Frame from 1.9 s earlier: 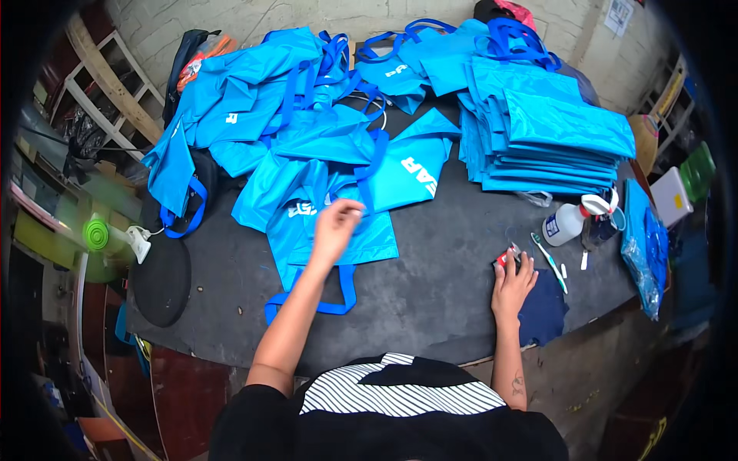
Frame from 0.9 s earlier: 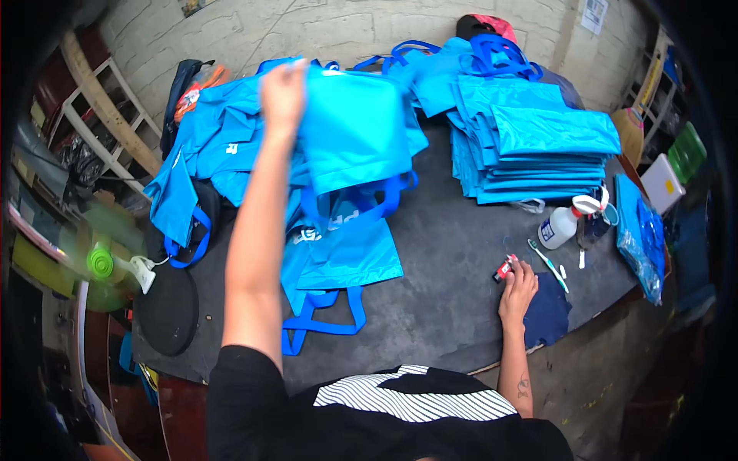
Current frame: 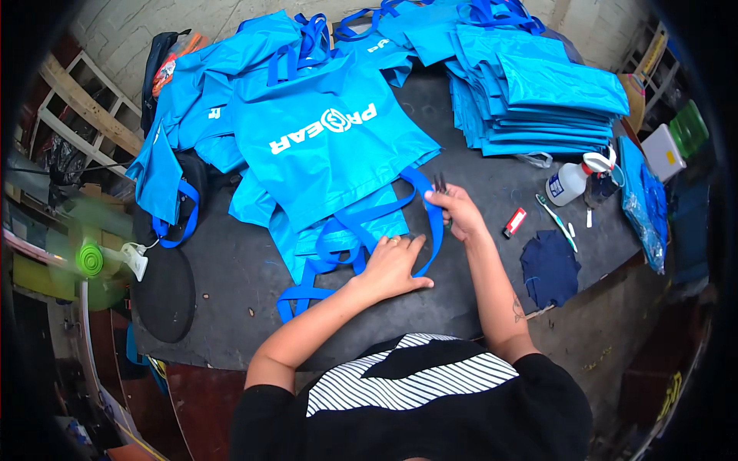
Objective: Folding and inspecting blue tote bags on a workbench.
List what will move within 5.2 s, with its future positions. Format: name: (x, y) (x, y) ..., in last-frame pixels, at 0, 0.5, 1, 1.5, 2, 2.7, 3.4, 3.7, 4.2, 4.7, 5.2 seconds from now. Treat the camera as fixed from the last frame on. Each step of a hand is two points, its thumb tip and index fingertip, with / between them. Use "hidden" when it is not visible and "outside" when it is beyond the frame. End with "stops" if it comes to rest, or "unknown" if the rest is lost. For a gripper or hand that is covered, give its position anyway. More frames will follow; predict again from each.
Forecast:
blue PROGEAR tote bag: (334, 144) (345, 156) (369, 144) (392, 170) (394, 156) (396, 176) (385, 174) (389, 184) stops
green thread snips: (442, 194) (435, 207) (510, 228) (532, 245) (431, 168) (459, 167) (455, 165) (466, 186) (440, 186) (425, 199) (446, 195)
left hand: (424, 262)/(418, 239) (467, 32)/(469, 51) (247, 90)/(258, 89) (256, 81)/(262, 101) (399, 236)/(394, 216) (314, 197)/(292, 175) (395, 201)/(404, 183) (404, 200)/(416, 184) (405, 198)/(416, 180) stops
right hand: (426, 197)/(423, 200) (423, 194)/(427, 203) (496, 219)/(500, 226) (519, 244)/(529, 235) (428, 184)/(428, 153) (446, 171)/(461, 173) (437, 173)/(455, 170) (439, 191)/(465, 162) (427, 189)/(438, 181) (424, 203)/(429, 196) (436, 206)/(447, 185)

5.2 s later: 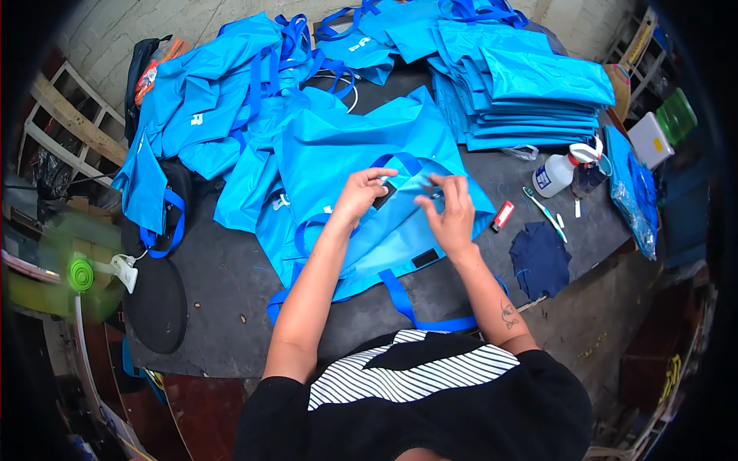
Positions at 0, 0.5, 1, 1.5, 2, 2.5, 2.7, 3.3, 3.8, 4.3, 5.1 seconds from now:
blue PROGEAR tote bag: (369, 187) (390, 187) (365, 198) (364, 191) (357, 197) stops
green thread snips: (431, 191) (481, 167) (486, 191) (481, 193) (467, 215) (466, 219) (465, 219) (471, 216) (470, 205) (458, 205) (456, 203)
left hand: (386, 192)/(396, 174) (393, 177)/(401, 164) (403, 152)/(393, 164) (441, 197)/(432, 181) (455, 219)/(456, 197) (450, 221)/(443, 188) (449, 223)/(444, 191) (452, 224)/(446, 188) (428, 208)/(421, 196) (434, 205)/(430, 204) (442, 210)/(441, 209)
right hand: (421, 203)/(432, 181) (466, 170)/(473, 177) (469, 190)/(469, 188) (477, 180)/(466, 179) (474, 207)/(465, 196) (461, 218)/(467, 212) (460, 217)/(467, 213) (464, 214)/(470, 208) (455, 206)/(466, 187) (451, 204)/(458, 201) (460, 204)/(468, 201)

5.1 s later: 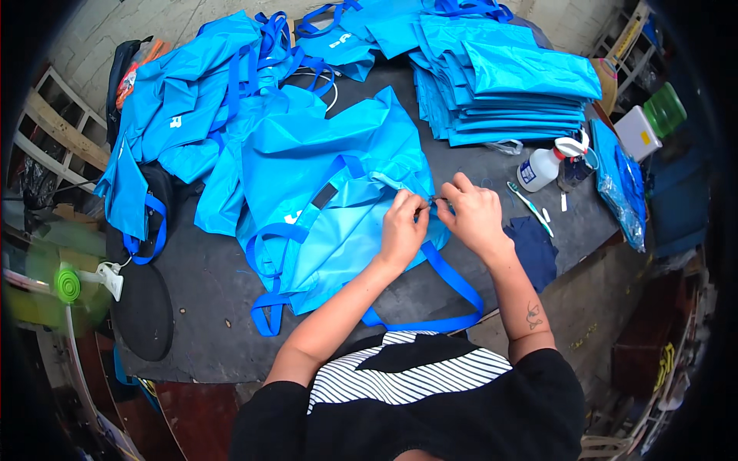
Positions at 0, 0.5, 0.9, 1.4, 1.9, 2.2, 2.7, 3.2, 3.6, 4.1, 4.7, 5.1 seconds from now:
green thread snips: (439, 201) (462, 200) (453, 204) (445, 201) (456, 208) (457, 209) (452, 209) (458, 208) (444, 226) (438, 200) stops
left hand: (425, 208)/(423, 207) (430, 202)/(432, 192) (435, 207)/(434, 195) (434, 208)/(433, 196) (420, 198)/(419, 196) (415, 194)/(419, 195) (435, 211)/(435, 201) (435, 212)/(437, 196) (424, 196)/(424, 184) (423, 191)/(422, 179) (416, 192)/(418, 182) (414, 193)/(417, 182)
right hand: (443, 202)/(451, 199) (450, 200)/(460, 189) (455, 208)/(460, 203) (450, 204)/(454, 200) (440, 212)/(443, 196) (441, 211)/(442, 203) (441, 210)/(447, 200) (447, 204)/(452, 200) (441, 227)/(439, 208) (440, 206)/(446, 194) (435, 205)/(441, 194) (432, 205)/(438, 193)

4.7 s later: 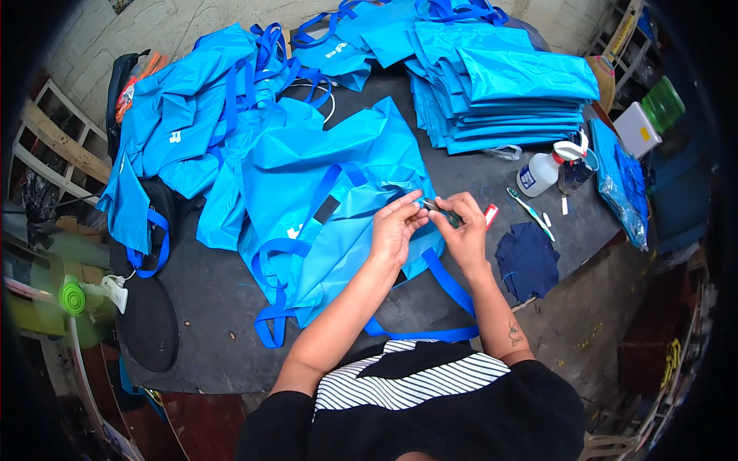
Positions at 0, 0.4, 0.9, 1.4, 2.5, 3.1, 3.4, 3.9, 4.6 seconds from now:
blue PROGEAR tote bag: (337, 205) (337, 205) (336, 203) (341, 205) (338, 201) (343, 199) (343, 199) (364, 188) (356, 181)
green thread snips: (443, 213) (440, 212) (444, 209) (446, 207) (443, 192) (444, 193) (451, 192) (458, 130) (350, 195)
left hand: (414, 203)/(417, 192) (413, 203)/(415, 192) (425, 204)/(422, 187) (432, 208)/(430, 192) (421, 192)/(411, 183) (420, 192)/(412, 185) (419, 192)/(412, 182) (360, 231)/(359, 198) (359, 260)/(347, 244)
right hand: (433, 215)/(440, 204) (431, 215)/(437, 203) (445, 213)/(449, 200) (449, 214)/(451, 204) (436, 193)/(440, 192) (438, 194)/(441, 193) (432, 193)/(435, 185) (448, 139)/(455, 128) (336, 214)/(347, 185)

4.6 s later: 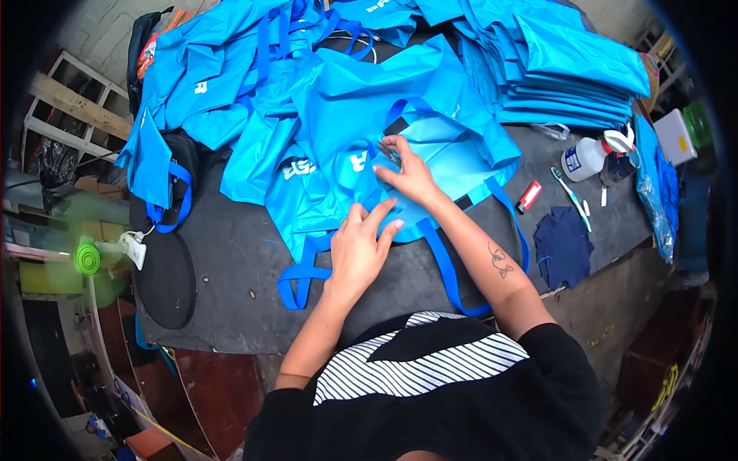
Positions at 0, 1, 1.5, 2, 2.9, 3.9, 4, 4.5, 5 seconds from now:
green thread snips: (390, 153) (399, 187) (399, 186) (420, 182) (412, 199) (430, 172) (430, 174) (439, 175) (497, 193)
left hand: (395, 223)/(384, 205) (379, 222)/(360, 189) (383, 224)/(365, 190) (379, 218)/(373, 199) (378, 181)/(382, 191) (390, 179)/(393, 157) (393, 175)/(394, 155) (397, 175)/(398, 159) (397, 210)/(384, 182)
right hand: (374, 171)/(386, 143) (385, 190)/(389, 182) (385, 185)/(386, 183) (407, 184)/(411, 176) (408, 202)/(415, 193) (411, 184)/(418, 164) (409, 182)/(416, 165) (424, 173)/(423, 165) (488, 161)/(483, 154)

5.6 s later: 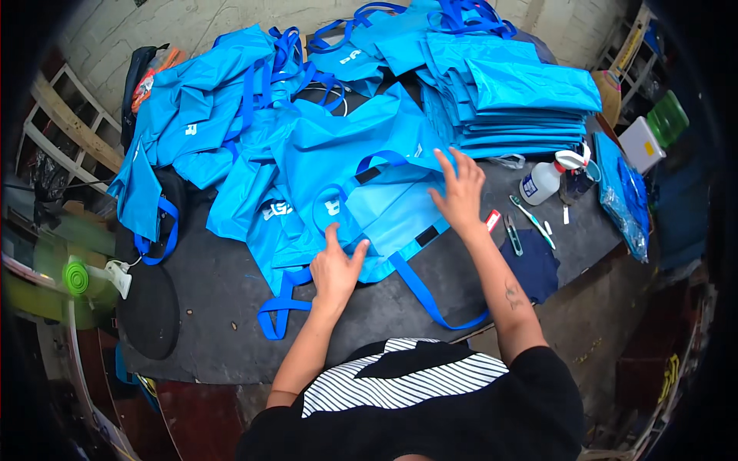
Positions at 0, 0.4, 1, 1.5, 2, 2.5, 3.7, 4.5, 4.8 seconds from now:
blue PROGEAR tote bag: (369, 179) (358, 202) (369, 217) (368, 230) (369, 229) (363, 229) (298, 87) (337, 178) (347, 180)
left hand: (364, 248)/(340, 232) (274, 283)/(278, 276) (307, 311)/(301, 285) (308, 327)/(308, 303) (312, 328)/(313, 304) (264, 204)/(259, 192) (132, 39)/(134, 44) (283, 259)/(246, 215) (278, 239)/(270, 221)
right hand: (439, 185)/(445, 155) (487, 197)/(484, 192) (491, 245)/(486, 241) (450, 291)/(441, 276) (425, 301)/(423, 297) (415, 208)/(412, 199) outside (431, 205)/(444, 169) (447, 199)/(445, 174)

